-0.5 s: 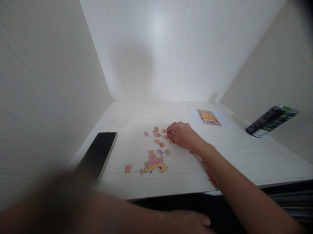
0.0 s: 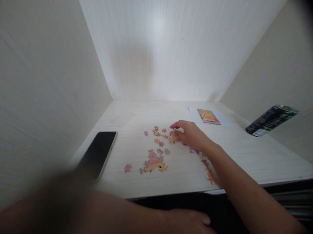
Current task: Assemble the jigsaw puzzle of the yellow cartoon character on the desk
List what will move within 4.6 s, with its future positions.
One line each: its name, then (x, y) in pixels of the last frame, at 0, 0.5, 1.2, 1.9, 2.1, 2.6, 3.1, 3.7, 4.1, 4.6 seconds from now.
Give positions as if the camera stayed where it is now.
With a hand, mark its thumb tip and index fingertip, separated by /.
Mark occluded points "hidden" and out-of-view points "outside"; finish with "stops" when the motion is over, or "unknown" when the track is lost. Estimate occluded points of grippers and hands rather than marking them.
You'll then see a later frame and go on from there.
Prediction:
small grayish-tan jigsaw piece: (191, 151) (191, 151) (191, 151) (191, 151) (191, 151) (191, 151) (191, 151) (191, 151) (181, 157) (167, 158)
right hand: (176, 132)/(170, 129) (191, 122)/(192, 125) (197, 142)/(196, 136) (194, 145)/(192, 134) (194, 147)/(200, 146) (192, 152)/(189, 154) (186, 152)/(181, 154) (187, 152)/(178, 153) (184, 158)/(182, 157) (169, 158)/(169, 159)

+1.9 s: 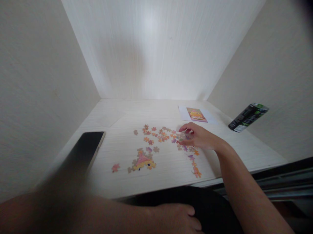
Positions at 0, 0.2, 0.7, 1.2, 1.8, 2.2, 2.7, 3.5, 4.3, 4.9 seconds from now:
small grayish-tan jigsaw piece: (179, 148) (179, 148) (179, 148) (179, 148) (179, 148) (170, 154) (156, 156) (155, 159) (153, 162) (152, 163)
right hand: (182, 142)/(180, 132) (182, 144)/(187, 143) (180, 149)/(177, 151) (174, 149)/(169, 151) (175, 149)/(166, 151) (172, 155)/(170, 154) (157, 156)/(158, 156) (155, 158)/(156, 160) (155, 162)/(153, 167) (155, 163)/(153, 171)

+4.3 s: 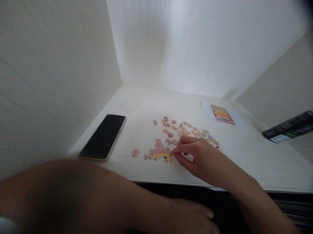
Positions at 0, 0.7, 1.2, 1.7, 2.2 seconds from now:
right hand: (177, 155)/(173, 160) (176, 156)/(173, 163) (180, 154)/(174, 159) (191, 138)/(181, 134) (190, 134)/(181, 129)

